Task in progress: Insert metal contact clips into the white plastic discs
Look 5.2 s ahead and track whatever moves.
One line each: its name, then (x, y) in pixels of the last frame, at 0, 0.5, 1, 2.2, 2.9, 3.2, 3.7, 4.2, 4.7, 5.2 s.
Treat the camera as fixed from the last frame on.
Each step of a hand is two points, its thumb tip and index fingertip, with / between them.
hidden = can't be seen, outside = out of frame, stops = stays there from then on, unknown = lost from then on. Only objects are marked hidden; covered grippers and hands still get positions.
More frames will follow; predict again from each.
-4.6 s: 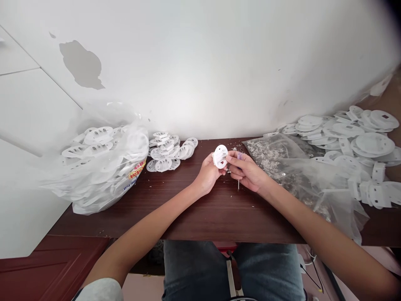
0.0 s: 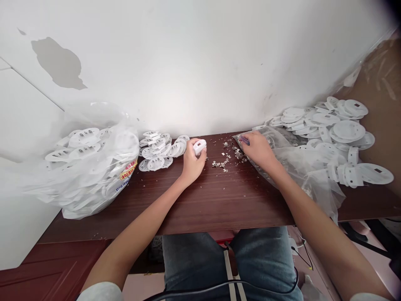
white plastic disc: (199, 147) (194, 145) (205, 150) (211, 161) (214, 163) (215, 163) (214, 163) (211, 161) (212, 164) (212, 166)
small purple-handled screwdriver: (244, 140) (234, 147) (236, 147) (231, 150) (228, 150) (227, 148) (229, 149) (231, 146) (227, 148) (226, 149)
small metal contact clip: hidden hidden hidden (223, 151) (220, 151) (219, 153) (220, 153) (221, 150) (219, 152) (215, 154)
left hand: (204, 149)/(199, 142) (201, 149)/(199, 140) (212, 153)/(209, 144) (211, 168)/(222, 159) (211, 165)/(222, 160) (212, 165)/(224, 160) (211, 165)/(223, 159) (215, 164)/(223, 156) (211, 168)/(219, 160) (216, 157)/(215, 154)
right hand: (242, 142)/(239, 143) (237, 148)/(233, 151) (237, 149)/(235, 151) (228, 153)/(224, 151) (220, 154)/(219, 149) (220, 154)/(220, 152) (222, 154)/(223, 155) (221, 150)/(223, 149) (218, 152)/(221, 151) (215, 154)/(218, 153)

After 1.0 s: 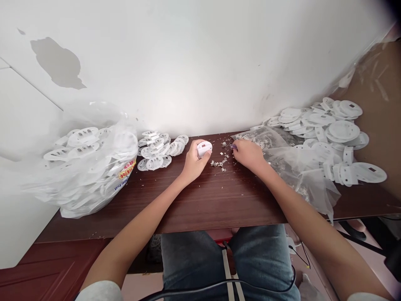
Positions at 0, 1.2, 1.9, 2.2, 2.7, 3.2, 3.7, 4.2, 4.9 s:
white plastic disc: (204, 149) (210, 160) (213, 162) (213, 162) (212, 162) (209, 160) (210, 163) stops
small purple-handled screwdriver: (234, 147) (229, 150) (227, 150) (226, 148) (227, 148) (229, 146) (226, 148) (225, 149) (226, 152)
small metal contact clip: hidden (222, 151) (218, 150) (217, 152) (219, 153) (220, 150) (217, 152) (214, 153) (214, 153)
left hand: (211, 152)/(208, 143) (209, 167)/(220, 158) (210, 164)/(220, 159) (211, 165)/(222, 159) (210, 165)/(222, 159) (213, 163)/(222, 156) (209, 168)/(218, 160) (215, 156)/(214, 154) (213, 155)/(214, 156)
right hand: (236, 149)/(233, 151) (227, 152)/(223, 151) (219, 154)/(218, 148) (218, 154)/(218, 152) (220, 154)/(222, 154) (220, 150)/(222, 149) (217, 151)/(219, 151) (213, 153)/(217, 153) (216, 154)/(217, 153)

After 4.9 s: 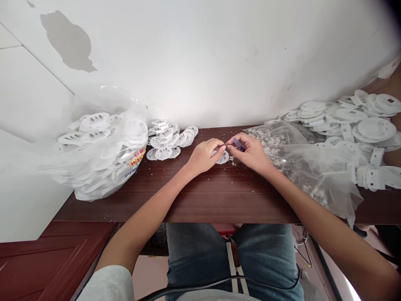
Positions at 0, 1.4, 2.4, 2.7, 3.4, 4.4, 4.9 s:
small purple-handled screwdriver: (239, 145) (241, 146) (237, 149) (236, 154) (239, 151) (246, 148) (246, 149)
left hand: (225, 148)/(225, 148) (222, 149)/(228, 139) (222, 150)/(220, 150) (223, 145)/(221, 150) (223, 143)/(222, 147) (226, 148)/(225, 147) (228, 149)/(227, 148)

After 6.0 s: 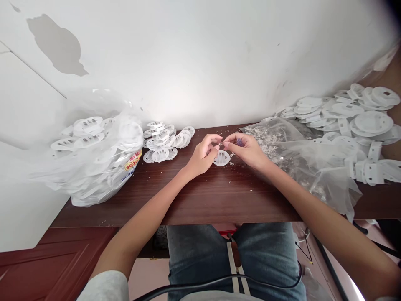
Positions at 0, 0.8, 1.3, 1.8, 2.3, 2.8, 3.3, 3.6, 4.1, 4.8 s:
white plastic disc: (221, 158) (221, 158) (221, 158) (220, 156) (219, 156) (219, 155) (218, 154) (218, 152) (215, 149) (215, 149)
small purple-handled screwdriver: (240, 143) (251, 131) (212, 170) (254, 141) (253, 142) (249, 144) (253, 138) (252, 136) (253, 138) (248, 143)
left hand: (219, 147)/(222, 140) (200, 132)/(208, 136) (188, 135)/(198, 138) (224, 155)/(221, 145) (226, 166)/(224, 150) (226, 164)/(222, 149) (224, 162)/(221, 148) (223, 160)/(221, 144) (219, 156)/(216, 137) (220, 156)/(218, 141)
right hand: (223, 144)/(225, 145) (237, 136)/(236, 133) (203, 171)/(205, 169) (252, 143)/(250, 148) (253, 143)/(250, 144) (245, 145)/(242, 147) (246, 139)/(243, 141) (245, 140)/(240, 140) (248, 140)/(245, 140) (246, 142)/(242, 145)

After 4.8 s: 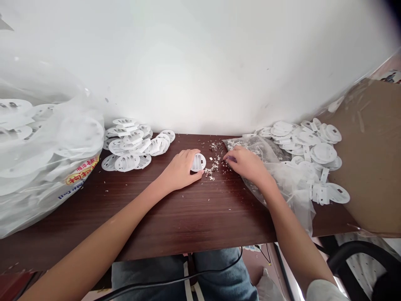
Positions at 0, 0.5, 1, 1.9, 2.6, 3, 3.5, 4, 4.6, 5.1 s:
small purple-handled screwdriver: (231, 159) (266, 142) (335, 207) hidden hidden hidden hidden hidden hidden hidden
white plastic disc: (338, 193) (338, 193) (338, 193) (337, 206) (334, 191) (331, 190) (324, 171) hidden hidden hidden
right hand: (229, 158)/(225, 160) (252, 135)/(260, 154) (324, 198)/(319, 199) (317, 203)/(350, 204) (325, 201)/(331, 203) (317, 198)/(325, 202) (320, 176)/(328, 178) (269, 134)/(283, 129) (292, 173)/(295, 151) (293, 175)/(288, 156)

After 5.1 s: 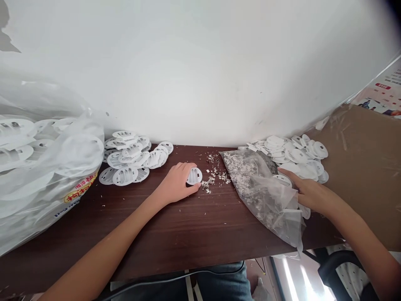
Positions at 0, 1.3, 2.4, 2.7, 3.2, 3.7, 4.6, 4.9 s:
white plastic disc: (194, 176) (196, 177) (196, 176) (196, 177) (198, 177) (200, 177) (201, 180) (196, 170)
small purple-handled screwdriver: hidden (220, 149) (213, 168) (211, 170) (216, 171) (216, 174) (216, 177) (224, 163)
left hand: (199, 183)/(197, 169) (202, 186)/(196, 169) (203, 189)/(194, 158) (203, 189)/(194, 158) (204, 189)/(196, 159) (192, 177)/(199, 169) (192, 179)/(202, 173) (189, 172)/(196, 167)
right hand: (286, 188)/(281, 170) (220, 150)/(217, 151) (197, 169)/(196, 166) (195, 171)/(195, 168) (203, 164)/(203, 167) (200, 169)/(206, 175) (199, 171)/(206, 176) (214, 162)/(212, 165)

